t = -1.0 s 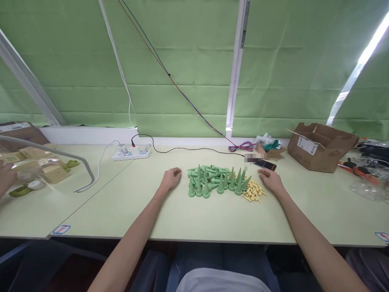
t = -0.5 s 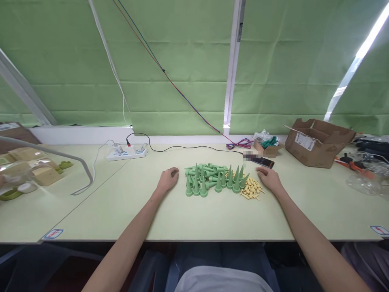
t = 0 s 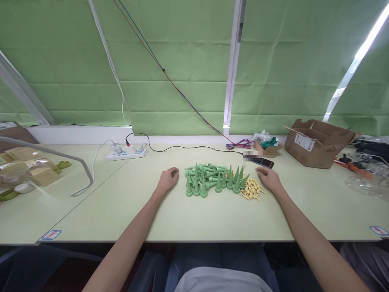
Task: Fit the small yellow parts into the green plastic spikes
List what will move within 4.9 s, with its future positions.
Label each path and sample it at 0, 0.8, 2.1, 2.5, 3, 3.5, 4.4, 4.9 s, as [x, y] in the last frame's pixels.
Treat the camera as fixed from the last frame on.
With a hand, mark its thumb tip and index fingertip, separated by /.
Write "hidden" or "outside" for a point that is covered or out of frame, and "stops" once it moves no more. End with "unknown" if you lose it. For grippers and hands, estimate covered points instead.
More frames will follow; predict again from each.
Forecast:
green plastic spike: [218, 186] [218, 186] [218, 186] [218, 186] [218, 186] [218, 184] [215, 181] [214, 176]
left hand: [178, 174]/[180, 172] [178, 174]/[180, 173] [178, 173]/[179, 171] [180, 168]/[181, 170] [181, 168]/[184, 174] [176, 170]/[181, 174] [212, 194]/[210, 198] [208, 185]/[208, 187]
right hand: [259, 173]/[255, 170] [259, 173]/[255, 171] [260, 172]/[256, 171] [260, 170]/[257, 169] [259, 169]/[256, 169] [216, 188]/[217, 180] [216, 187]/[217, 187] [214, 180]/[216, 181]

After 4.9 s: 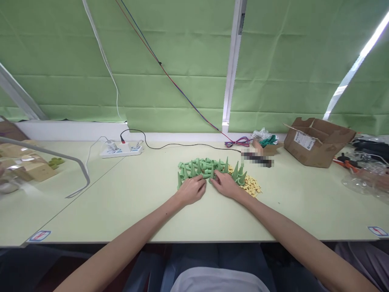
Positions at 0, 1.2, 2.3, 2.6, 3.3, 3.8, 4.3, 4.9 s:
small yellow part: hidden hidden hidden hidden hidden [246, 183] [212, 179] [217, 175]
left hand: [205, 184]/[206, 186] [213, 180]/[214, 179] [209, 179]/[205, 183] [210, 180]/[205, 183] [211, 180]/[205, 183] [210, 180]/[206, 184] [210, 178]/[205, 183] [210, 176]/[206, 182]
right hand: [212, 179]/[213, 180] [216, 186]/[217, 187] [233, 190]/[231, 191] [246, 189]/[248, 185] [244, 190]/[245, 188] [248, 186]/[244, 185] [214, 182]/[210, 182] [219, 173]/[216, 175]

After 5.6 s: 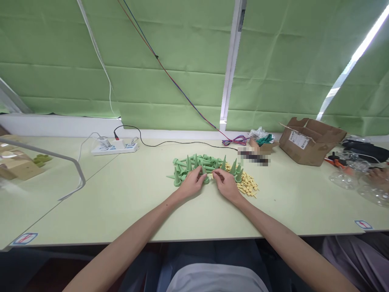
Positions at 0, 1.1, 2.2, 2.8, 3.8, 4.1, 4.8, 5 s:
green plastic spike: [205, 178] [206, 179] [206, 179] [206, 179] [206, 181] [207, 178] [208, 182] [209, 185]
left hand: [207, 174]/[202, 178] [207, 172]/[206, 174] [207, 173]/[207, 175] [208, 175]/[208, 178] [208, 176]/[208, 180] [212, 183]/[211, 181] [210, 174]/[204, 186] [211, 177]/[203, 186]
right hand: [214, 173]/[211, 174] [212, 175]/[209, 176] [212, 177]/[209, 179] [212, 176]/[210, 180] [211, 178]/[213, 186] [212, 176]/[216, 186] [214, 173]/[216, 180] [215, 173]/[216, 181]

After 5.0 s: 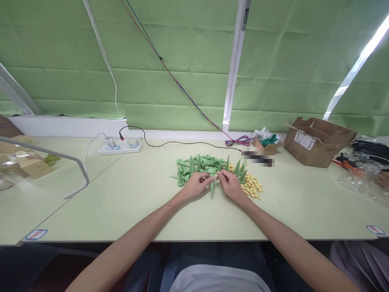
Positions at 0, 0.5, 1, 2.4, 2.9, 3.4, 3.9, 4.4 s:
green plastic spike: [213, 185] [213, 176] [211, 173] [216, 173] [213, 178] [215, 188] [214, 174] [210, 173]
left hand: [214, 178]/[207, 186] [214, 177]/[212, 177] [208, 167]/[210, 186] [211, 171]/[209, 182] [213, 173]/[210, 186] [217, 181]/[210, 185] [212, 172]/[212, 181] [207, 166]/[216, 186]

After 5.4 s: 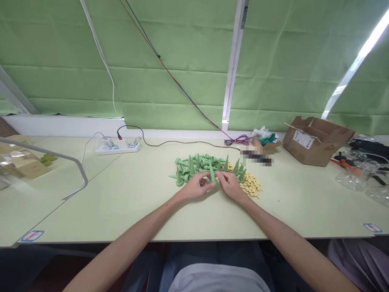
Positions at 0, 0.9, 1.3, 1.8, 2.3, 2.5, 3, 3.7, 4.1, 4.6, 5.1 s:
green plastic spike: [213, 175] [213, 176] [216, 187] [215, 174] [212, 175] [213, 175] [213, 174] [213, 173] [211, 176] [213, 177] [217, 186]
left hand: [217, 185]/[212, 185] [212, 172]/[211, 183] [216, 179]/[209, 182] [212, 173]/[211, 176] [210, 169]/[213, 184] [211, 171]/[212, 184] [216, 181]/[214, 180] [209, 168]/[209, 181] [209, 169]/[209, 188] [212, 174]/[214, 185] [217, 183]/[213, 181]

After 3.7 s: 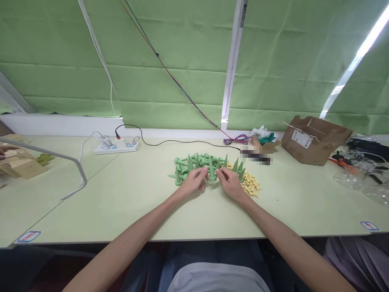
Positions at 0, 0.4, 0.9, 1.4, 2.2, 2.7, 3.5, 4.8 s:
green plastic spike: [211, 173] [210, 175] [212, 177] [215, 185] [213, 179] [211, 174] [215, 178] [218, 171]
small yellow part: [216, 175] [214, 176] [216, 177] [217, 179] [216, 173] hidden hidden [222, 169]
left hand: [208, 168]/[208, 180] [208, 168]/[208, 188] [211, 173]/[213, 184] [216, 183]/[212, 181] [206, 165]/[213, 189] [208, 169]/[217, 187] [217, 183]/[214, 187] [212, 170]/[213, 184]
right hand: [217, 171]/[219, 179] [215, 173]/[217, 181] [217, 174]/[219, 182] [216, 173]/[226, 183] [217, 172]/[218, 179] [218, 173]/[220, 182] [218, 172]/[224, 183] [224, 167]/[224, 177]

